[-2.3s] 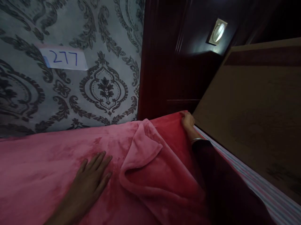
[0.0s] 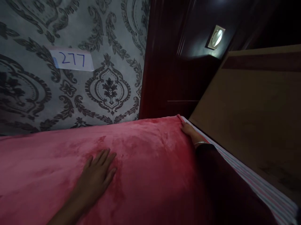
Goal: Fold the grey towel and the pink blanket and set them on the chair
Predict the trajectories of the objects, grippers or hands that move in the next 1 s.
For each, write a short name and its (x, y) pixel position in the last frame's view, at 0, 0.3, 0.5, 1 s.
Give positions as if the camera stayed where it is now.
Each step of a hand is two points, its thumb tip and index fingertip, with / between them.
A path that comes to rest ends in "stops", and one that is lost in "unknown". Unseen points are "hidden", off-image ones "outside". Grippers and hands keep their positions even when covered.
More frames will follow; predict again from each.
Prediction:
pink fleece blanket: (96, 175) (100, 177) (104, 179) (96, 189)
left hand: (114, 166)/(115, 154) (116, 162)/(116, 151) (118, 159)/(117, 151) (111, 180)/(114, 166)

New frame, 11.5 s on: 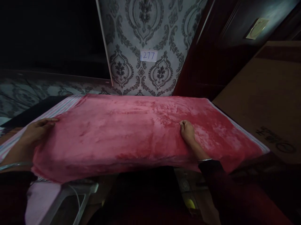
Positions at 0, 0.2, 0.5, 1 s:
left hand: (55, 123)/(56, 122) (55, 124)/(57, 123) (59, 127)/(59, 126) (61, 127)/(60, 126)
right hand: (181, 123)/(179, 125) (179, 125)/(177, 127) (176, 128)/(174, 129) (175, 128)/(173, 129)

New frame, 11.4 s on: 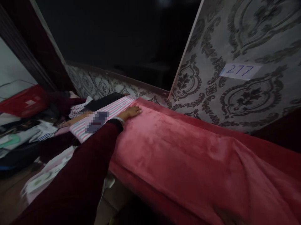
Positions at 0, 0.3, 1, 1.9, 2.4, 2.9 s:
pink fleece blanket: (207, 169) (204, 169) (205, 174) (209, 182) (196, 173) (185, 153)
left hand: (141, 115)/(141, 112) (124, 125)/(127, 120) (106, 134)/(103, 134) (95, 142)/(93, 136) unknown

